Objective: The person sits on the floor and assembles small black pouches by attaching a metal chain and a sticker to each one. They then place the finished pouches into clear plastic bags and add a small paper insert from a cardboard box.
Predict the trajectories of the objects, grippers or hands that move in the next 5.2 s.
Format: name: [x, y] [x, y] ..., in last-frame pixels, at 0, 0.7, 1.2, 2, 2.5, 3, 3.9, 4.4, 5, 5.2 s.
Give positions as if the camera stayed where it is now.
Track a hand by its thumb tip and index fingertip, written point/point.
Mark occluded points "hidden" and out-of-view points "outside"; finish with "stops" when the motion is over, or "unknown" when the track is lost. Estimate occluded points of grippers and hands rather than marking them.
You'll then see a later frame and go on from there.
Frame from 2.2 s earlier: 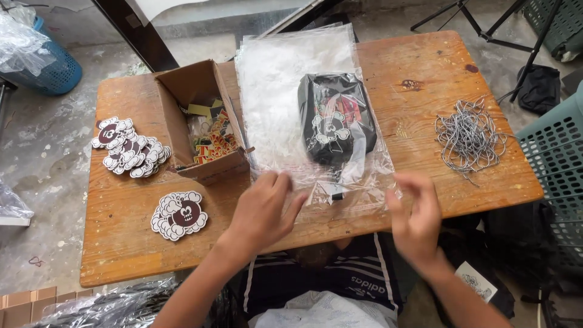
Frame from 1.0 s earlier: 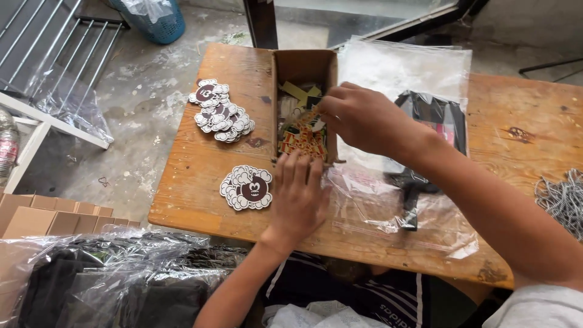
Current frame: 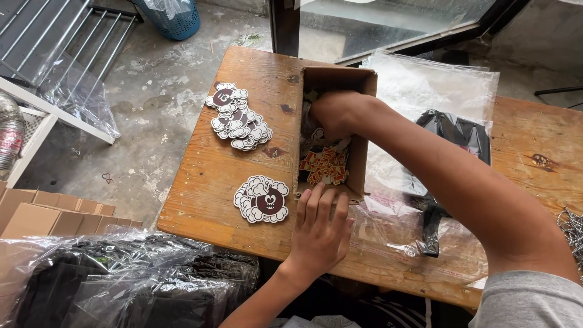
clear plastic bag: [428, 146] [428, 146] [428, 146] [428, 146] [442, 158] [440, 158] [425, 164] [424, 156] [427, 148] [428, 148]
small white paper insert: hidden hidden hidden [515, 250] hidden hidden [478, 189] stops
left hand: [350, 220]/[345, 196] [352, 220]/[346, 196] [354, 218]/[344, 190] [397, 266]/[427, 242] [449, 230]/[458, 230] [436, 249]/[449, 246] [368, 232]/[380, 227] [360, 228]/[369, 219] [383, 206]/[379, 203] [390, 188]/[386, 189]
right hand: [331, 136]/[333, 131] [334, 117]/[330, 115] [331, 99]/[326, 104] [512, 252]/[518, 245] [454, 275]/[470, 243] [432, 187]/[475, 179] [506, 271]/[512, 263] [513, 262]/[509, 258] [538, 235]/[536, 236] [534, 216]/[531, 219]

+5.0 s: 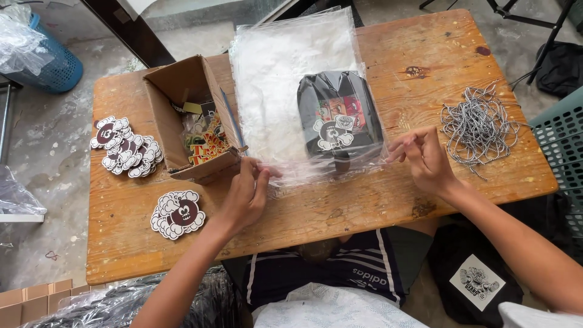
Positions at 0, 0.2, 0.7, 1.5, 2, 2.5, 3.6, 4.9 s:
black pouch with colorful print: [339, 117] [339, 117] [339, 117] [339, 117] [361, 83] [290, 203] outside hidden
clear plastic bag: [305, 102] [309, 101] [307, 101] [304, 98] [348, 79] [287, 198] outside hidden
black pouch with white cartoon patch: [476, 280] [476, 280] [476, 280] [476, 280] [476, 280] hidden hidden [488, 283]
left hand: [269, 172]/[267, 170] [269, 153]/[268, 155] [274, 156]/[269, 152] [314, 170]/[321, 150] [296, 139]/[297, 124] [207, 245]/[194, 224] outside [493, 288]/[487, 277]
right hand: [407, 140]/[408, 141] [400, 125]/[401, 128] [388, 127]/[391, 130] [370, 142]/[380, 128] [381, 97]/[398, 80] [344, 198]/[329, 169] outside [500, 319]/[508, 325]

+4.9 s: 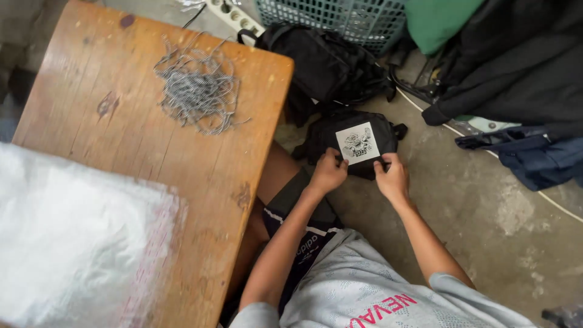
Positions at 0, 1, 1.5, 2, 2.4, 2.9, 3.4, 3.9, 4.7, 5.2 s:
black pouch with white cartoon patch: [353, 143] [279, 188] [90, 281] [90, 276] [89, 269] stops
metal ball chain: hidden hidden hidden hidden hidden [94, 96] hidden hidden hidden outside
skull and crossbones sticker tag: outside outside outside outside outside outside outside outside outside [93, 281]
left hand: [345, 162]/[339, 155] [215, 264]/[212, 266] outside outside [96, 315]/[76, 307] outside outside outside outside outside
right hand: [376, 162]/[384, 157] [295, 131]/[291, 116] [85, 280]/[68, 255] [119, 156]/[121, 151] [144, 109]/[150, 106] [70, 78]/[73, 85] outside outside outside outside

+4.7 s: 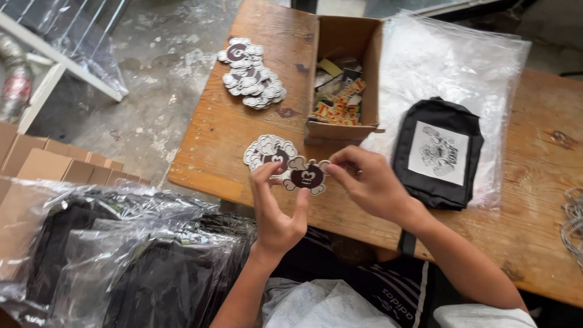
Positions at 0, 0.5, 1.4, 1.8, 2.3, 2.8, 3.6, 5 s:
metal ball chain: hidden [498, 158] [478, 150] [476, 151] [476, 189] [476, 162] [468, 209] [430, 207]
skull and crossbones sticker tag: [307, 176] [410, 146] [420, 154] [421, 153] [418, 158] [428, 166] hidden [402, 233]
left hand: [302, 187]/[277, 164] [443, 147]/[442, 147] [450, 149]/[465, 143] [448, 151]/[462, 146] [438, 148]/[458, 146] [451, 156]/[468, 157] [419, 204]/[440, 209] [419, 188]/[419, 194]
right hand: [327, 169]/[328, 166] [511, 137]/[527, 109] [480, 148]/[480, 150] [480, 146]/[479, 149] [474, 153]/[470, 142] [487, 161]/[481, 157] [481, 215]/[480, 207] [458, 208]/[454, 206]

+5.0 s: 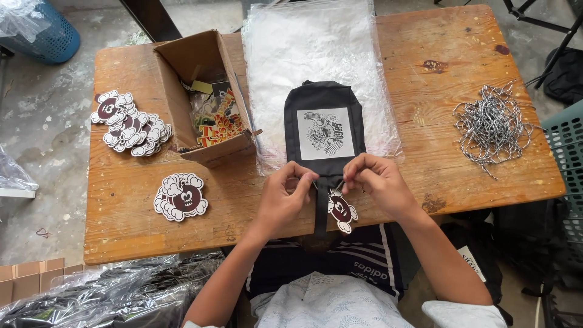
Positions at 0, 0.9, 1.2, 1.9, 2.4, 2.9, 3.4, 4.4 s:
skull and crossbones sticker tag: [341, 210] [334, 217] [333, 215] [331, 216] [330, 217] stops
left hand: [310, 175]/[314, 179] [327, 177]/[330, 174] [328, 178]/[326, 174] [324, 180]/[315, 179] [327, 176]/[331, 175] [319, 178]/[319, 180] [333, 184]/[335, 179] [326, 181]/[328, 179]
right hand: [356, 175]/[349, 176] [340, 167]/[339, 164] [336, 173]/[333, 167] [333, 182]/[330, 182] [334, 175]/[331, 176] [338, 178]/[339, 179] [336, 177]/[331, 180] [339, 176]/[337, 185]

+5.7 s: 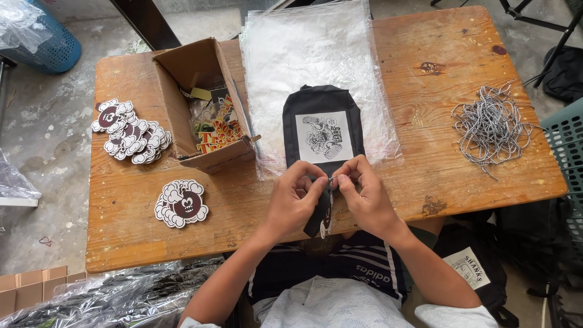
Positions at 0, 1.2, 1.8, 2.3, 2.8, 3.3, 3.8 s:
black pouch with white cartoon patch: [323, 137] [323, 137] [331, 140] [338, 142] [390, 171] [416, 185] [397, 177]
metal ball chain: [331, 185] [323, 179] [332, 175] [352, 178] [408, 202] [447, 221] [413, 206]
skull and crossbones sticker tag: [326, 219] [352, 177] [337, 150] [351, 147] [403, 169] [430, 183] [404, 171]
clear plastic bag: [315, 85] [315, 85] [315, 85] [315, 85] [315, 85] [317, 93] [328, 96]
left hand: [322, 180]/[324, 177] [311, 184]/[302, 174] [310, 151]/[283, 138] [348, 150]/[334, 155] [312, 156]/[309, 149] [308, 144]/[309, 148] [345, 151]/[343, 149]
right hand: [340, 175]/[337, 178] [347, 173]/[348, 160] [358, 162]/[365, 166] [391, 174]/[411, 165] [419, 186]/[422, 170] [473, 202]/[450, 184] [440, 185]/[430, 175]

